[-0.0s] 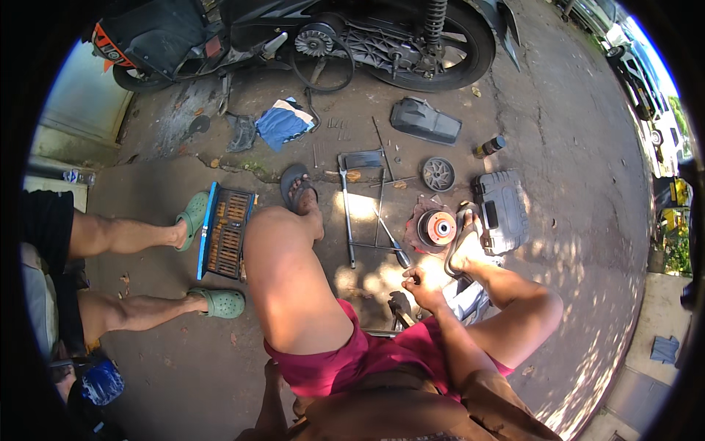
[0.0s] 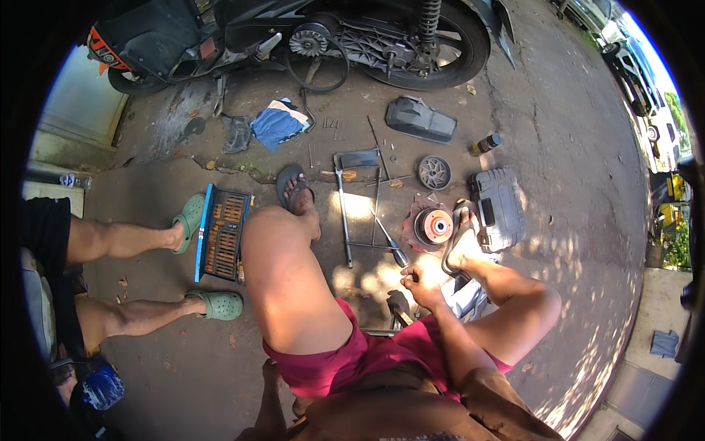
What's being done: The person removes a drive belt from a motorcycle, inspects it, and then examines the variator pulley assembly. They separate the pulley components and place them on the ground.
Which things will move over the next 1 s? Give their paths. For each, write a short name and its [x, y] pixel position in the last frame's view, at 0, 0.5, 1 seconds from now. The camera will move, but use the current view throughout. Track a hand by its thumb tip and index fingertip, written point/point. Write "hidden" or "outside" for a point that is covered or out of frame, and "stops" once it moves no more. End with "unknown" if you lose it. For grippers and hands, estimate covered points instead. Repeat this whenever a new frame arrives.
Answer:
left hand: [282, 357]/[275, 354] [209, 275]/[201, 261] [255, 117]/[257, 99]
right hand: [402, 281]/[405, 274] [529, 171]/[531, 182] [532, 225]/[530, 224]

